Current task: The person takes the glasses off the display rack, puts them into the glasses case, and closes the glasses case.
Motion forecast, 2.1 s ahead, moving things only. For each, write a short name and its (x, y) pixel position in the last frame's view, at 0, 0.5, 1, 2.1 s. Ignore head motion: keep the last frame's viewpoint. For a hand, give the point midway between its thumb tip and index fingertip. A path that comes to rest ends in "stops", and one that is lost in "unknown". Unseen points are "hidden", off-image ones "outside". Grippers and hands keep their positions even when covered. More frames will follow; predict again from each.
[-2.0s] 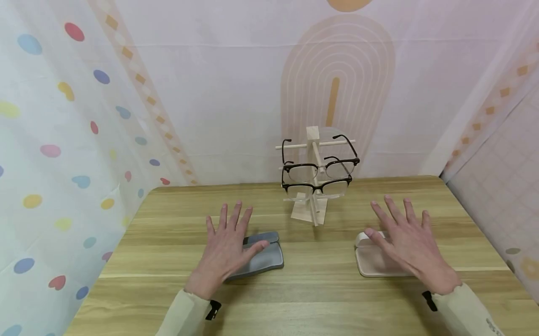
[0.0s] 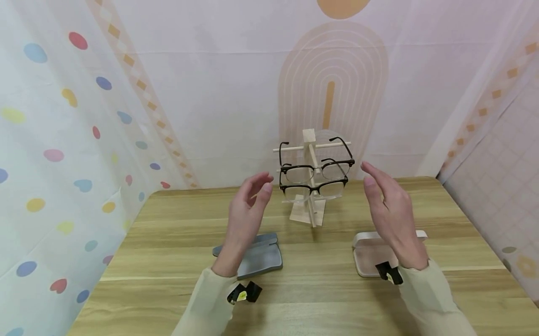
left hand: (258, 179) (262, 167) (265, 163) (269, 163)
right hand: (352, 170) (347, 160) (342, 154) (338, 154)

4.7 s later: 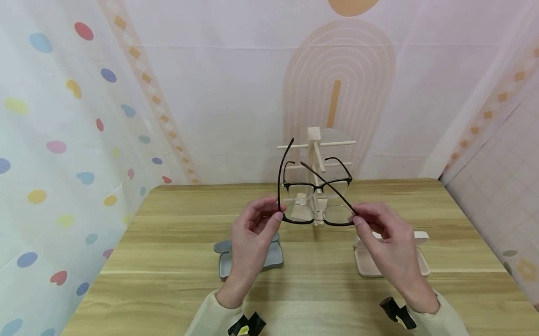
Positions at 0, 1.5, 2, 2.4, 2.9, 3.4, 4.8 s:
left hand: (268, 207) (263, 212) (264, 214) (266, 215) (266, 218) (269, 219) (270, 225)
right hand: (340, 215) (334, 222) (333, 222) stops

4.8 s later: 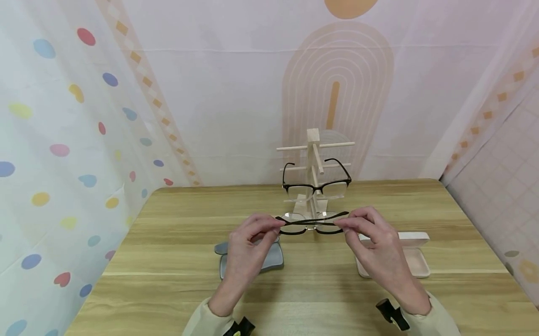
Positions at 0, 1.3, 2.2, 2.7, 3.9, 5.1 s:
black eyeglasses with metal bridge: (311, 227) (300, 232) (282, 237) (269, 242) (251, 252) (250, 255)
left hand: (269, 226) (259, 233) (238, 239) (226, 244) (210, 255) (211, 259)
right hand: (329, 225) (319, 231) (301, 236) (289, 240) (268, 245) (263, 248)

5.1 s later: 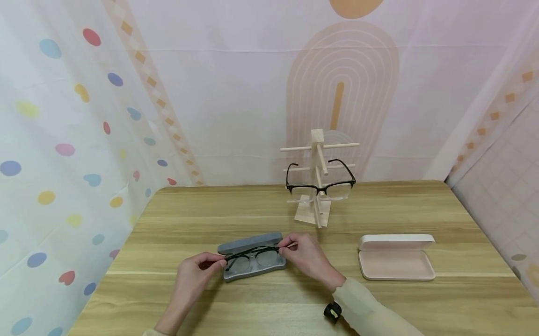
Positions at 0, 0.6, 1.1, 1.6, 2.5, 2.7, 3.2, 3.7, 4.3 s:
left hand: (214, 259) (216, 260) (216, 259) (213, 258) (207, 240) (212, 239) (216, 238) (215, 243) (215, 249)
right hand: (266, 249) (268, 250) (270, 251) (270, 249) (269, 234) (266, 233) (260, 233) (259, 237) (260, 246)

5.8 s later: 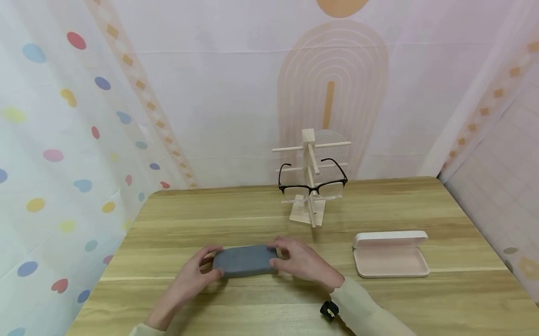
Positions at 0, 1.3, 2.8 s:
left hand: (212, 257) (224, 229) (262, 190)
right hand: (256, 252) (321, 230) (341, 182)

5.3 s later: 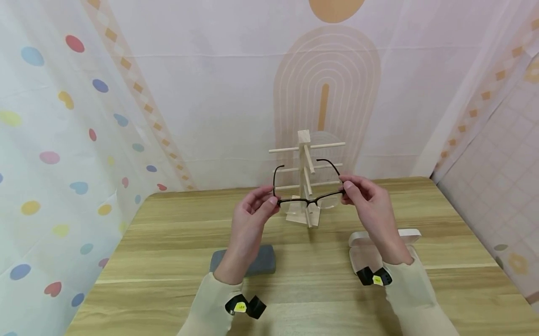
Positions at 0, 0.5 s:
black half-rim eyeglasses: (312, 202) (314, 214)
right hand: (329, 181) (333, 191)

